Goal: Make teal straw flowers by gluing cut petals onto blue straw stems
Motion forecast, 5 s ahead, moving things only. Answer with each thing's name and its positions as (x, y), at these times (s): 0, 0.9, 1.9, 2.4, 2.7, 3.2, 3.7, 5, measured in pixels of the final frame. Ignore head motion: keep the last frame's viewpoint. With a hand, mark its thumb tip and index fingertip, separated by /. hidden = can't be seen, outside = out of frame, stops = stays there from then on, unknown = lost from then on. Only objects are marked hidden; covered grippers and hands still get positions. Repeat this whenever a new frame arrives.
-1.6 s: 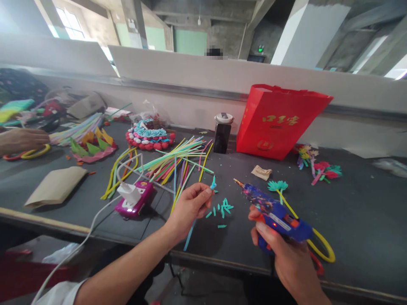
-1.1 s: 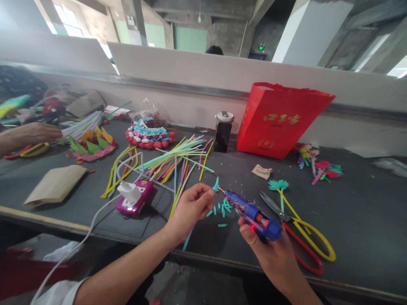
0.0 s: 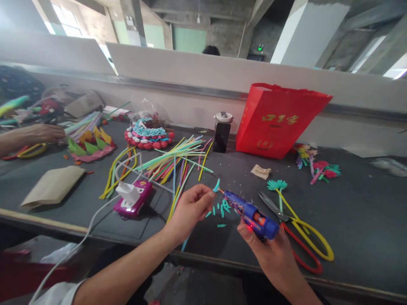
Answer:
blue hot glue gun: (250, 215) (249, 217) (252, 217) (251, 214) (245, 219) (241, 221) stops
blue straw stem with teal petals: (196, 217) (196, 217) (195, 217) (192, 213) (192, 213) (195, 217) (198, 220) (202, 223)
teal cut straw petal: (221, 225) (221, 225) (221, 225) (221, 225) (221, 225) (220, 224) (233, 207) (231, 205)
left hand: (217, 192)/(213, 199) (217, 193)/(212, 199) (215, 191)/(210, 199) (209, 188)/(206, 194) (209, 188)/(205, 195) (214, 193)/(209, 199) (220, 199)/(214, 206) (226, 208)/(221, 215)
right hand: (241, 227)/(240, 227) (239, 228)/(243, 237) (241, 226)/(246, 233) (244, 219)/(255, 219) (247, 227)/(253, 220) (223, 224)/(222, 227) (241, 207)/(234, 206) (236, 206)/(240, 201)

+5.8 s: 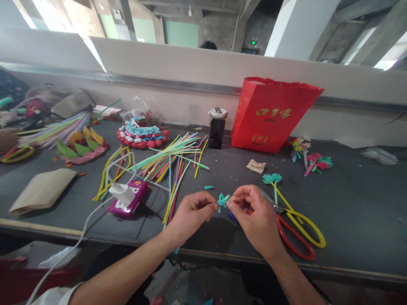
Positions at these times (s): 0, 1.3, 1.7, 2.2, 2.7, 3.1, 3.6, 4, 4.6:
blue straw stem with teal petals: (198, 220) (195, 217) (193, 214) (191, 214) (191, 214) (192, 214) (199, 218) stops
teal cut straw petal: (204, 210) (204, 210) (204, 210) (204, 210) (221, 203) (238, 195) (226, 201) stops
left hand: (220, 207)/(217, 212) (216, 196)/(212, 203) (213, 191)/(211, 200) (210, 189)/(209, 197) (210, 191)/(207, 199) (213, 191)/(211, 201) (221, 197)/(216, 208) stops
right hand: (230, 201)/(236, 198) (235, 197)/(236, 192) (237, 199)/(236, 197) (220, 204)/(216, 204) (210, 209)/(206, 210) (240, 195)/(236, 191) (232, 201)/(231, 201) stops

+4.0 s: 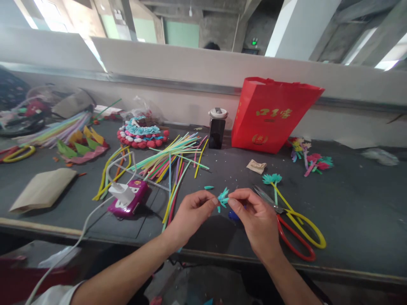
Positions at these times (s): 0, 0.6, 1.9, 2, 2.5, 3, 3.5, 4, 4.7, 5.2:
blue hot glue gun: (233, 215) (233, 215) (233, 215) (233, 215) (233, 215) (233, 215) (233, 215) (240, 215) (262, 207) hidden
blue straw stem with teal petals: (199, 219) (200, 219) (201, 220) (201, 220) (201, 220) (198, 218) (195, 216) (192, 214) stops
left hand: (220, 199)/(217, 209) (221, 200)/(217, 210) (221, 202)/(219, 210) (221, 203)/(219, 211) (221, 204)/(220, 211) (219, 198)/(216, 207) (212, 191)/(213, 199) (208, 190)/(205, 192) stops
right hand: (231, 199)/(230, 198) (230, 199)/(230, 199) (230, 199)/(229, 200) (230, 199)/(229, 200) (230, 199)/(229, 200) (235, 197)/(235, 188) (238, 207)/(243, 196) (241, 222)/(247, 207) (263, 205)/(252, 198) (256, 229)/(245, 217)

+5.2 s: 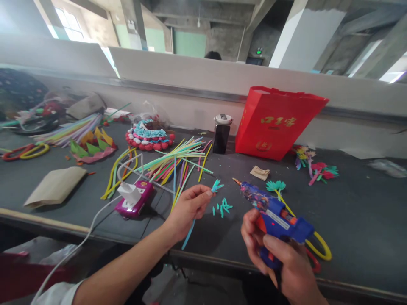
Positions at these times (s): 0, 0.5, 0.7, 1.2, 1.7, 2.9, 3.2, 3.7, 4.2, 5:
blue hot glue gun: hidden (251, 216) (249, 217) (250, 218) (250, 216) (250, 217) (253, 215) (274, 233) (243, 217) (239, 215)
teal cut straw petal: (214, 211) (214, 211) (214, 211) (214, 211) (214, 211) (214, 211) (214, 211) (214, 211) (214, 211) (229, 203)
right hand: (261, 234)/(250, 221) (245, 230)/(238, 228) (244, 229)/(237, 231) (244, 226)/(239, 234) (243, 228)/(242, 240) (242, 229)/(241, 239) (246, 228)/(242, 228) (259, 243)/(252, 227) (241, 224)/(250, 224) (215, 211)/(214, 214)

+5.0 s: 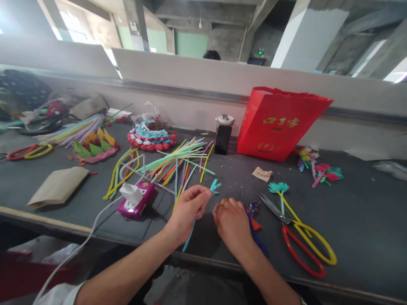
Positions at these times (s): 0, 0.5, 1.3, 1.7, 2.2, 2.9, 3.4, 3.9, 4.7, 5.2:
blue hot glue gun: (253, 222) (253, 222) (253, 222) (253, 222) (253, 222) (253, 222) (253, 222) (253, 222) (243, 219) (254, 220)
blue straw stem with teal petals: (196, 216) (200, 216) (205, 219) (205, 220) (205, 220) (205, 220) (205, 220) (203, 217) (193, 217) (194, 217)
teal cut straw petal: (231, 204) (244, 198) (237, 195) (232, 196) (230, 196) (230, 195) (229, 196) hidden hidden hidden
left hand: (213, 192)/(208, 199) (218, 192)/(214, 199) (226, 198)/(223, 203) (227, 199)/(223, 203) (227, 200)/(224, 205) (226, 201)/(224, 205) (227, 201)/(224, 205) (222, 198)/(219, 200) (208, 192)/(207, 199) (210, 192)/(207, 199)
right hand: (216, 212)/(215, 215) (247, 196)/(246, 199) (242, 192)/(240, 188) (238, 193)/(235, 189) (237, 194)/(235, 191) (238, 196)/(235, 192) (238, 196)/(234, 193) (236, 200)/(237, 187) (239, 225)/(251, 213) (258, 226)/(260, 224)

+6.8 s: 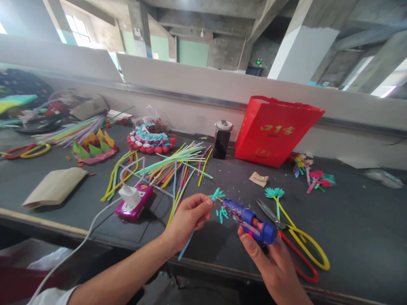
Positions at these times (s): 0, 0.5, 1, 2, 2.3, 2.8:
blue straw stem with teal petals: (195, 226) (195, 226) (195, 226) (190, 218) (188, 217) (191, 219)
left hand: (214, 200)/(211, 209) (214, 201)/(211, 208) (213, 200)/(211, 208) (206, 192)/(204, 199) (205, 192)/(203, 198) (208, 193)/(206, 200)
right hand: (245, 242)/(240, 230) (244, 241)/(240, 233) (245, 241)/(241, 231) (246, 223)/(256, 222) (251, 228)/(254, 219) (230, 216)/(228, 218)

